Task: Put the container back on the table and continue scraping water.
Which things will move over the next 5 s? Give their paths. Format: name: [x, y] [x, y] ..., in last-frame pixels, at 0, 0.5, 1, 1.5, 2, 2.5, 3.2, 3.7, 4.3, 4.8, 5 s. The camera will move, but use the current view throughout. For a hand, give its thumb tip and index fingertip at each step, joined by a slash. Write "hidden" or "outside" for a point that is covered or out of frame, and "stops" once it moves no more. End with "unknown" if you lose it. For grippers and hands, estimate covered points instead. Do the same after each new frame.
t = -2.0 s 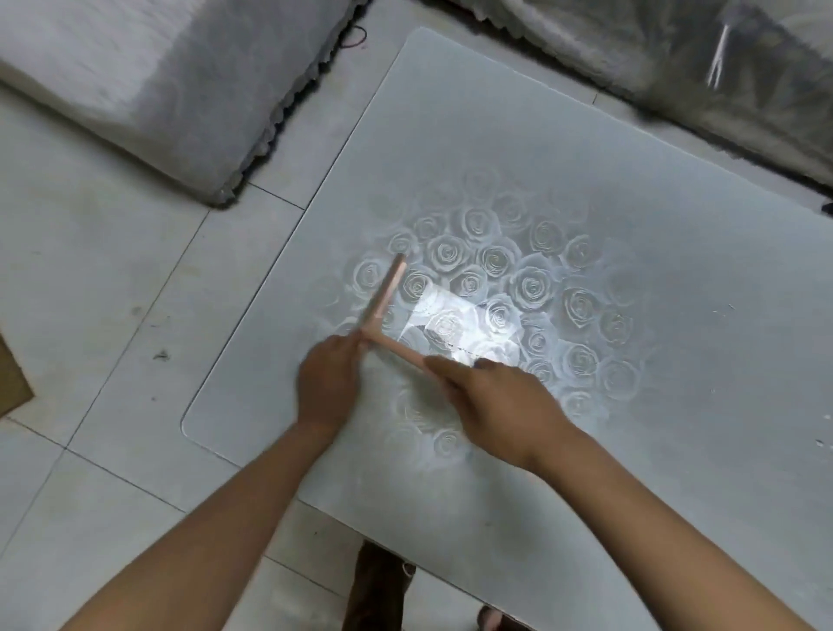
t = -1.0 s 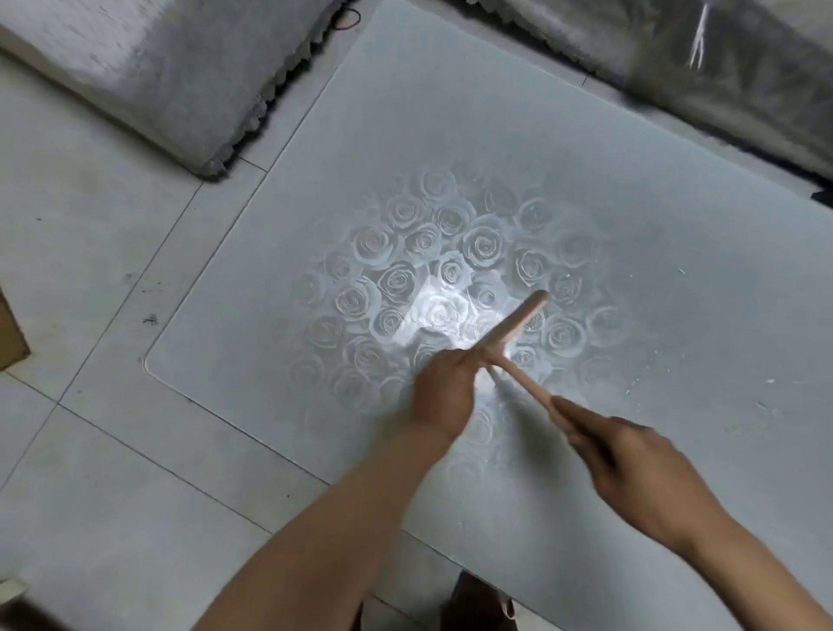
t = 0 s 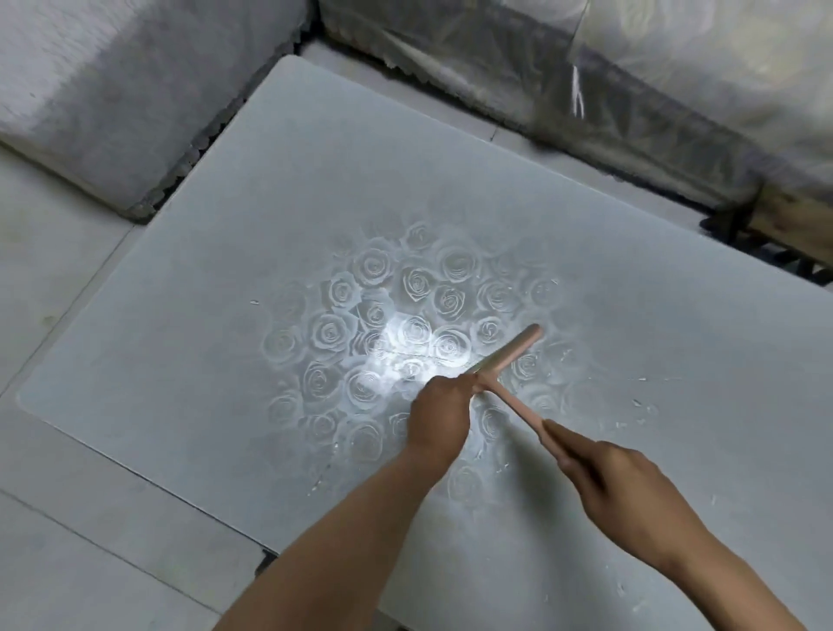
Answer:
pink squeegee: [498, 389] [288, 426] [466, 447] [273, 521] [417, 524] [326, 517] [333, 565] [397, 586] outside outside outside
left hand: [464, 383]/[475, 373] [261, 431]/[272, 418] [433, 437]/[442, 424] [245, 519]/[256, 507] [399, 517]/[401, 493] [304, 513]/[309, 498] [319, 551]/[327, 536] [376, 591]/[378, 566] outside/[506, 620] outside outside
right hand: [558, 445]/[537, 404] [330, 464]/[315, 431] [532, 509]/[504, 463] [319, 566]/[297, 529] [496, 594]/[455, 547] [383, 568]/[349, 531] outside/[328, 585] outside/[424, 611] outside outside outside

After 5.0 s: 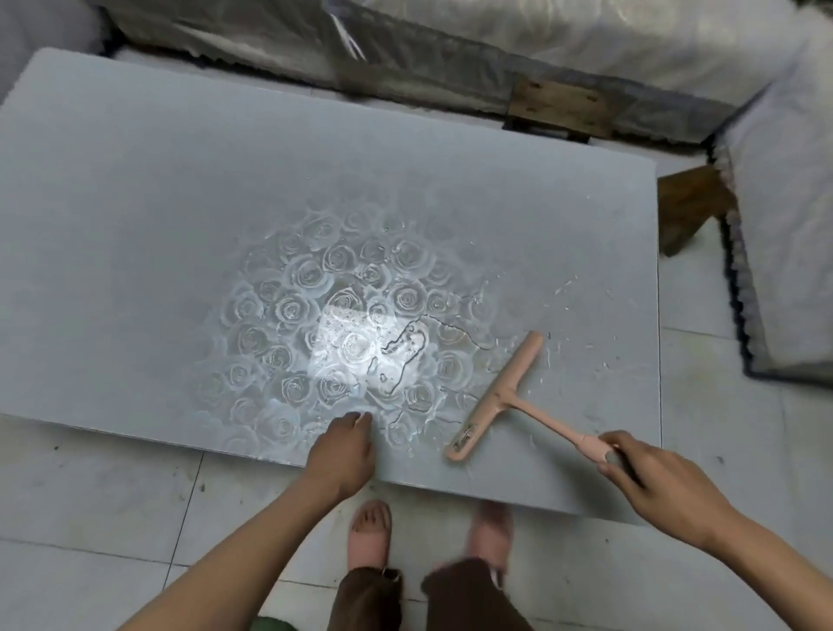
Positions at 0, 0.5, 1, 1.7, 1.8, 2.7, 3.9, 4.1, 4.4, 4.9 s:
pink squeegee: [521, 405] [683, 484] [658, 480] [587, 443] [606, 439] [529, 425] [669, 403] [720, 403] [657, 390] [657, 370]
left hand: [365, 439]/[368, 412] [466, 490]/[451, 442] [481, 521]/[462, 472] [457, 519]/[464, 469] [448, 509]/[457, 465] [386, 502]/[382, 461] [480, 475]/[466, 426] [536, 475]/[515, 424] [555, 478]/[526, 443] [552, 487]/[519, 442]
right hand: [601, 460]/[594, 448] [805, 540]/[791, 529] [747, 528]/[715, 506] [651, 475]/[625, 441] [684, 484]/[653, 448] [601, 441]/[570, 417] [771, 435]/[736, 399] [821, 435]/[791, 399] [735, 427]/[700, 397] [724, 384]/[689, 362]

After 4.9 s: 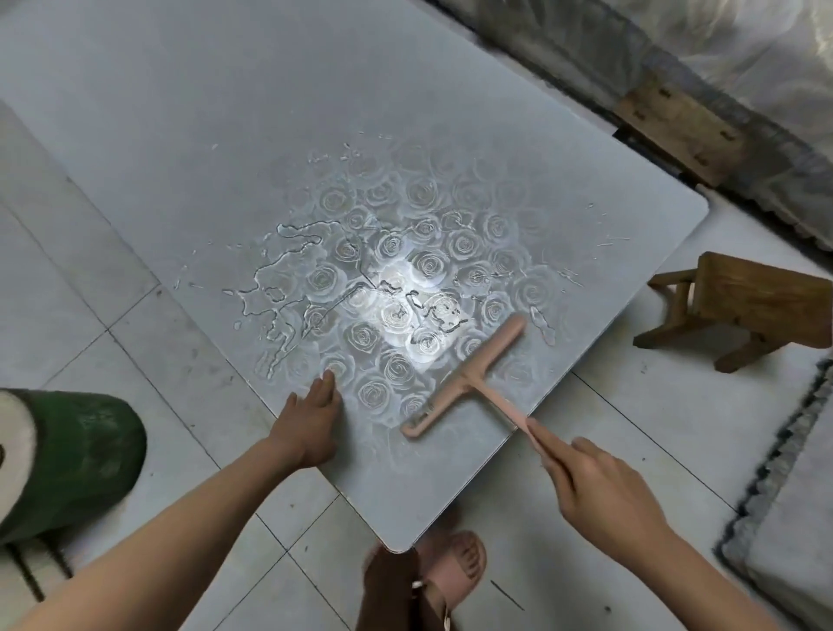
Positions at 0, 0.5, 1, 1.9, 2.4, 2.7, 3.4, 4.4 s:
pink squeegee: [484, 389] [487, 353] [466, 311] [607, 326] [543, 285] [548, 285] [429, 241] [396, 230]
left hand: [322, 434]/[335, 383] [318, 427]/[335, 387] [324, 397]/[331, 382] [402, 355]/[398, 316] [410, 382]/[408, 337] [401, 371]/[393, 333] [342, 383]/[318, 347] [300, 404]/[311, 389]
right hand: [542, 450]/[524, 404] [545, 400]/[522, 362] [533, 343]/[506, 309] [698, 366]/[683, 368] [618, 340]/[587, 297] [614, 328]/[582, 288] [494, 245]/[462, 232] [458, 220]/[430, 210]

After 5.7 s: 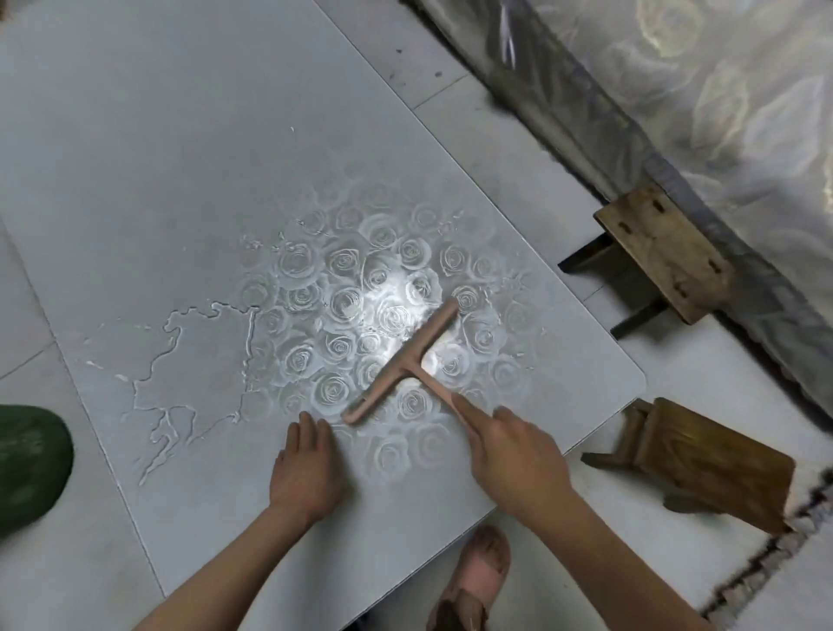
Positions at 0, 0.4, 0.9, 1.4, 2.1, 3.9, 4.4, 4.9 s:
pink squeegee: [420, 373] [517, 393] [500, 347] [433, 287] [375, 259] [566, 339] [600, 368] [596, 354]
left hand: [331, 465]/[321, 417] [320, 472]/[326, 419] [309, 471]/[322, 415] [302, 454]/[317, 409] [288, 431]/[267, 409] [433, 403]/[419, 369] [397, 414]/[389, 396] [387, 410]/[384, 388]
right hand: [469, 423]/[452, 380] [576, 445]/[546, 397] [561, 382]/[534, 347] [496, 301]/[469, 280] [442, 242]/[408, 233] [627, 396]/[605, 345] [675, 460]/[646, 414] [649, 395]/[617, 355]

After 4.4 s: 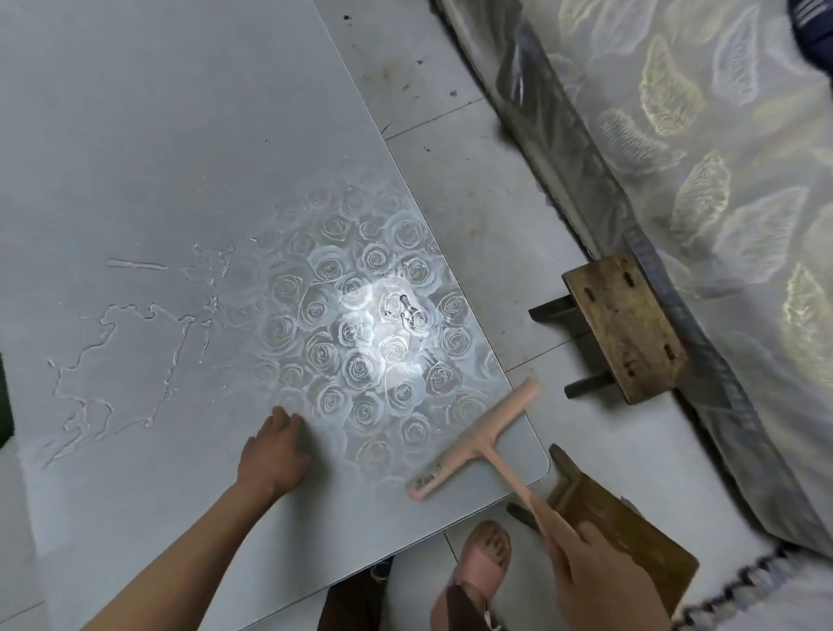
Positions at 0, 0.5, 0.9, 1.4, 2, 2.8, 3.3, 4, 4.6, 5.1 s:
pink squeegee: [492, 455] [478, 448] [395, 316] [360, 281] [353, 251] [385, 196] [315, 202] [345, 258] [256, 308] [209, 367]
left hand: [295, 455]/[297, 432] [287, 449]/[296, 422] [269, 406]/[281, 394] [270, 372]/[250, 342] [265, 372]/[250, 338] [251, 372]/[246, 340] [257, 358]/[247, 338] [238, 375]/[246, 375] [172, 469]/[178, 482] [184, 531]/[168, 484]
right hand: [531, 569]/[520, 514] [511, 505]/[498, 454] [438, 360]/[425, 327] [402, 316]/[387, 288] [404, 269]/[385, 245] [434, 167]/[408, 168] [358, 175]/[324, 174] [409, 256]/[366, 224] [307, 315]/[266, 300] [245, 382]/[221, 359]

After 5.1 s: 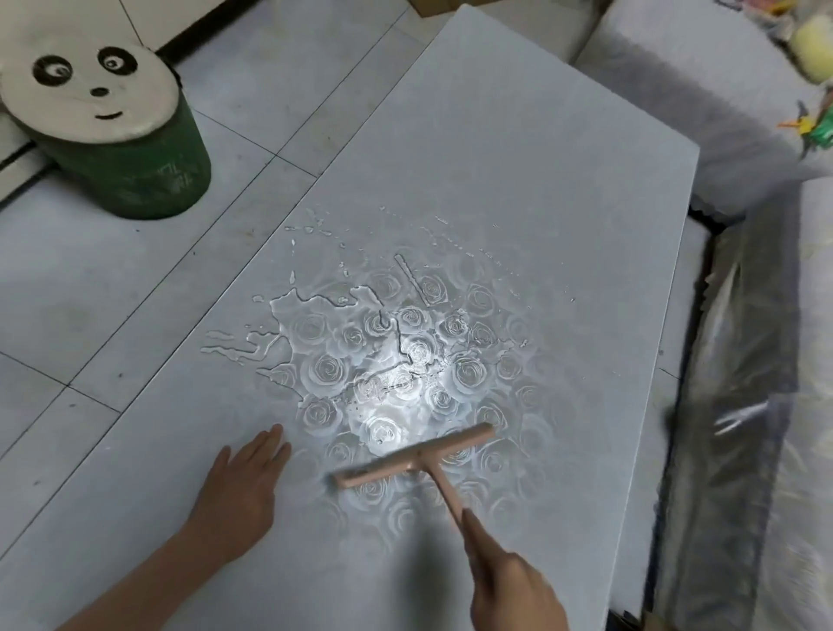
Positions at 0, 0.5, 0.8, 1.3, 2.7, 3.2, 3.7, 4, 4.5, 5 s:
pink squeegee: [436, 471] [379, 451] [352, 410] [275, 530] [100, 465] [69, 482] [130, 493] [214, 377] [231, 356] [269, 330]
left hand: [239, 534]/[268, 474] [165, 513]/[180, 476] [107, 517]/[113, 494] [13, 579]/outside outside/[7, 573] outside/[18, 533] outside/[27, 529] outside/[52, 507] [100, 440]/[140, 412] [127, 379]/[140, 342]
right hand: [458, 528]/[454, 481] [397, 521]/[399, 470] [353, 478]/[364, 431] [260, 628]/[290, 558] [63, 528]/[94, 499] [10, 566]/[46, 533] [71, 582]/[119, 545] [195, 419]/[215, 408] [207, 409]/[229, 389] [235, 394]/[252, 368]

